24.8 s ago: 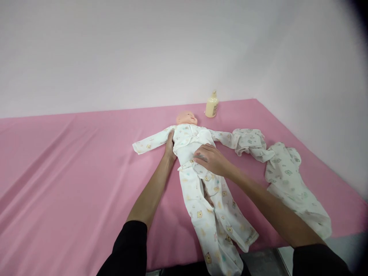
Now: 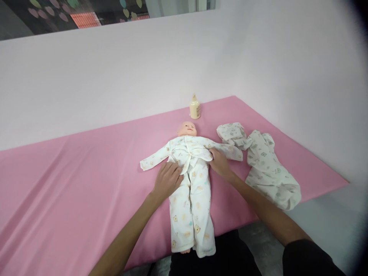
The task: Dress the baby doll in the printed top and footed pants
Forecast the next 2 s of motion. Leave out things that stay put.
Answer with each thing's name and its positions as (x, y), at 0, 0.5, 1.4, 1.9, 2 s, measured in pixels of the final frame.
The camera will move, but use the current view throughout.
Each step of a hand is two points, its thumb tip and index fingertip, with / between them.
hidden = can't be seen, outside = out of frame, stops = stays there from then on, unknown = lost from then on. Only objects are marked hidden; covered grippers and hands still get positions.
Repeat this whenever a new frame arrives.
white printed baby top: (189, 150) (189, 155) (189, 159) stops
left hand: (179, 172)/(181, 175) (180, 173)/(182, 173) (181, 181)/(183, 181) (185, 184)/(187, 187) (185, 187)/(185, 192)
right hand: (210, 155)/(208, 156) (212, 177)/(211, 183) (211, 176)/(209, 169) (201, 187)/(202, 191) (202, 188)/(204, 192)

